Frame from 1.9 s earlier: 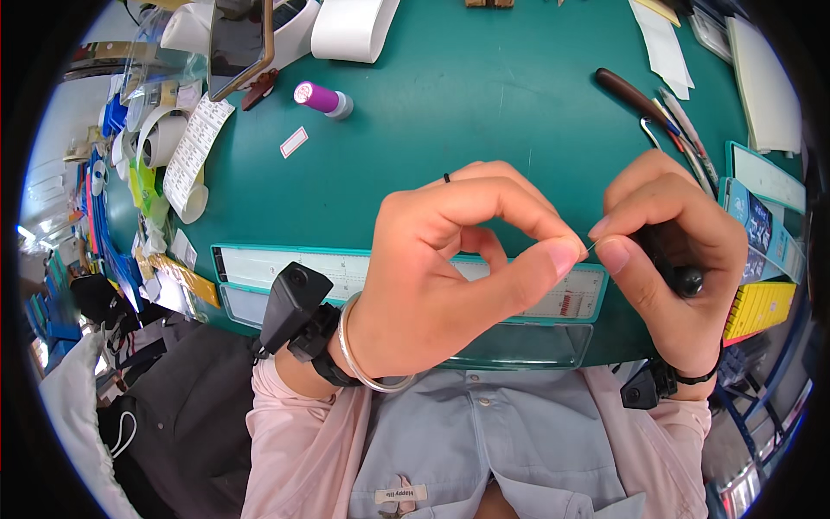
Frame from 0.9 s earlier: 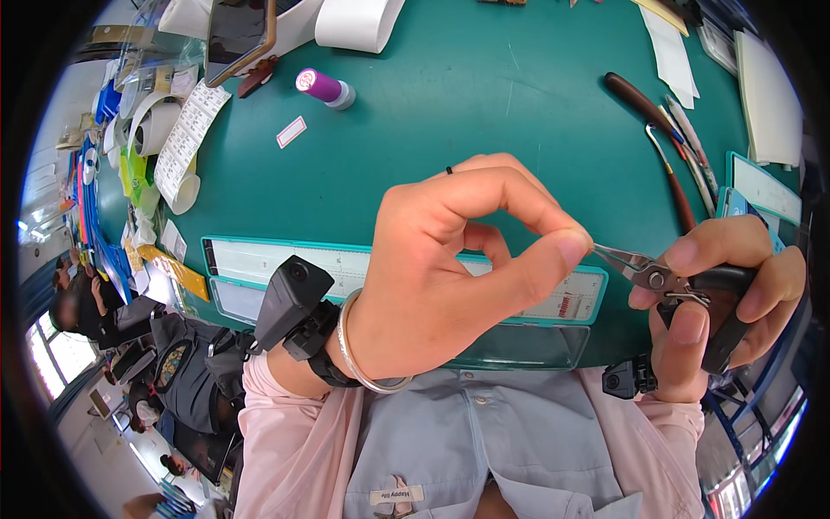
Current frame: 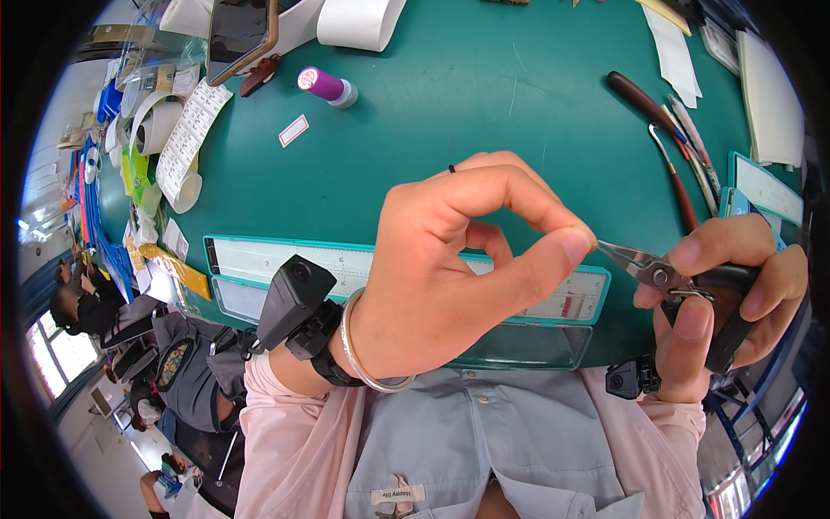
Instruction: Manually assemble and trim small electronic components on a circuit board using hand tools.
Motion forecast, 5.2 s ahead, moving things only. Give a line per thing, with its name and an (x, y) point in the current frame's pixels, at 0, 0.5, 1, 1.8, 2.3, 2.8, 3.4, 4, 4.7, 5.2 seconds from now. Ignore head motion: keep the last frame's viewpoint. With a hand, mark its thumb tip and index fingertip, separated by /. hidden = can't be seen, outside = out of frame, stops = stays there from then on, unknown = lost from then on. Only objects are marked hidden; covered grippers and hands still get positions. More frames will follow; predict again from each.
black-handled needle-nose pliers: (689, 284) (689, 284) (687, 282) (686, 288) (687, 288) (686, 285) (675, 313) (706, 322) stops
thin metal wire: (597, 243) (598, 242) (598, 240) (598, 245) (600, 244) (601, 239) (604, 237) (618, 305) (610, 309) (611, 302)
right hand: (681, 335)/(754, 279) (679, 325)/(751, 279) (677, 320)/(749, 275) (682, 311)/(751, 285) (686, 305)/(753, 287) (686, 296)/(751, 285) (649, 320)/(732, 330) (707, 358)/(762, 294) (706, 346)/(759, 288) (717, 354)/(757, 284)

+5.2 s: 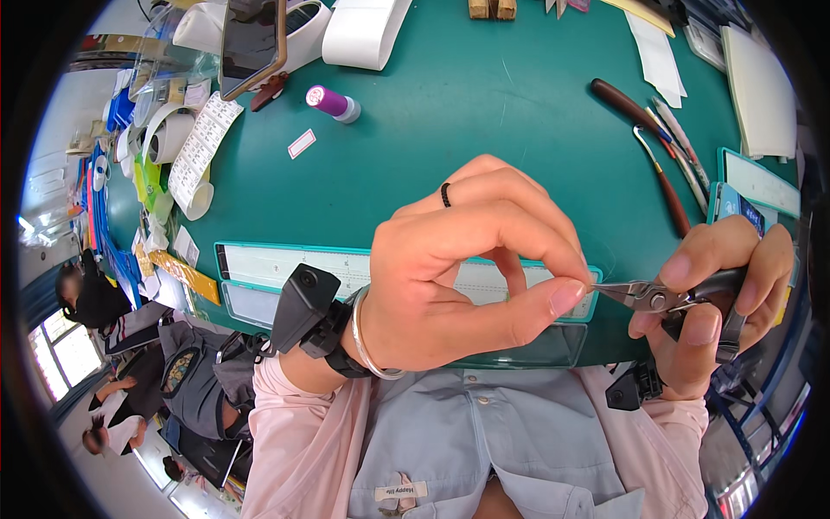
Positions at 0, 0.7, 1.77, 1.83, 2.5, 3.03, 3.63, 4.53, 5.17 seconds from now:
black-handled needle-nose pliers: (683, 301) (670, 289) (665, 296) (666, 295) (676, 278) (676, 272) (675, 297) (674, 286) (661, 290)
thin metal wire: (591, 287) (585, 262) (581, 244) (581, 244) (587, 246) (591, 244) (588, 250) (590, 243) (587, 238)
left hand: (570, 295)/(562, 284) (547, 257)/(556, 248) (556, 241)/(549, 242) (555, 242)/(548, 243) (558, 238)/(555, 245) (557, 248)/(561, 242) (552, 250)/(554, 245) (549, 251)/(555, 245) (549, 255)/(563, 237)
right hand: (697, 327)/(741, 265) (674, 315)/(735, 263) (658, 329)/(730, 299) (660, 323)/(730, 296) (671, 315)/(734, 263) (695, 304)/(727, 241) (676, 330)/(742, 289) (678, 301)/(742, 282) (668, 284)/(731, 294)

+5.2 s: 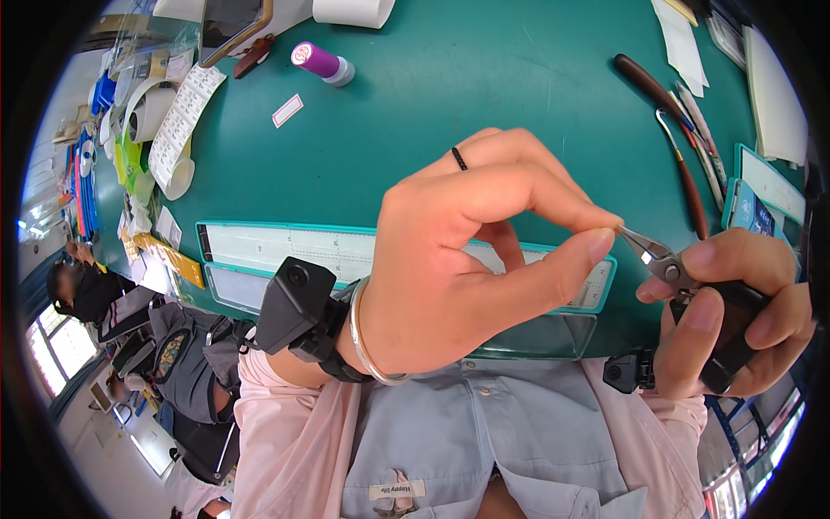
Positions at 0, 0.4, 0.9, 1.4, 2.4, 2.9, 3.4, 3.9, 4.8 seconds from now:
black-handled needle-nose pliers: (694, 293) (712, 292) (723, 293) (719, 295) (724, 308) (723, 301) (736, 303) (718, 305) (721, 307)
thin metal wire: (620, 228) (636, 232) (633, 280) (629, 284) (638, 287) (637, 287) (641, 291) (635, 270) (637, 270)
left hand: (575, 243)/(592, 225) (570, 249)/(608, 227) (585, 285)/(608, 267) (584, 292)/(604, 275) (591, 290)/(611, 275) (587, 288)/(610, 277) (581, 281)/(601, 271) (578, 277)/(602, 263) (581, 277)/(606, 259)
right hand: (705, 290)/(759, 305) (716, 290)/(769, 291) (735, 281)/(773, 257) (733, 284)/(768, 264) (744, 311)/(771, 282) (744, 300)/(771, 277) (745, 307)/(775, 283) (726, 319)/(772, 297) (734, 317)/(770, 296)

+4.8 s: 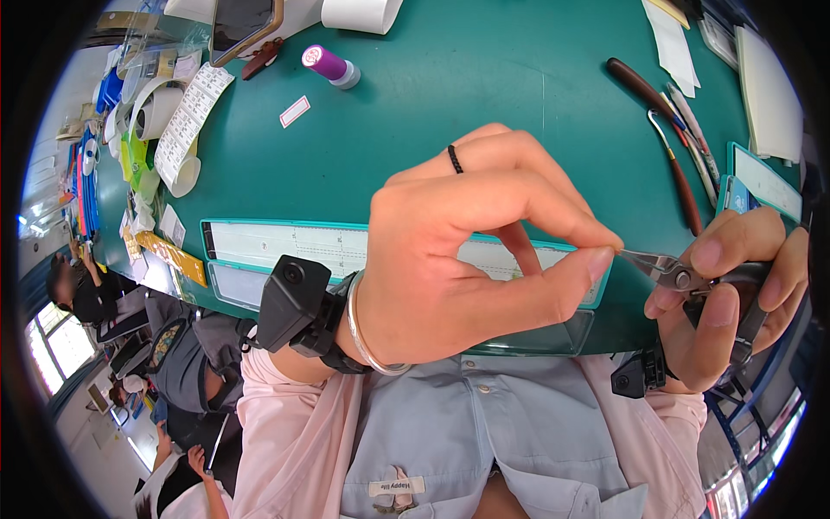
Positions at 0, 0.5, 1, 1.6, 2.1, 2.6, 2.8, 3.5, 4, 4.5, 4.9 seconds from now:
black-handled needle-nose pliers: (707, 284) (706, 281) (733, 247) (671, 242) (666, 235) (710, 234) (734, 261) (699, 247) (680, 250) stops
thin metal wire: (620, 252) (619, 248) hidden hidden hidden hidden hidden (590, 202) stops
left hand: (568, 262)/(589, 242) (569, 259)/(589, 242) (599, 240)/(591, 232) (594, 221)/(581, 210) (587, 222)/(580, 210) (590, 221)/(576, 206) (589, 223)/(573, 206) (540, 213)/(550, 200) (546, 221)/(558, 208) unknown
right hand: (719, 291)/(757, 272) (718, 291)/(757, 271) (716, 206)/(718, 180) (649, 194)/(646, 174) (645, 198)/(646, 188) (680, 199)/(706, 175) (697, 214)/(735, 191) (703, 298)/(750, 241) (680, 292)/(733, 251) (683, 282)/(735, 246) (689, 284)/(739, 249)

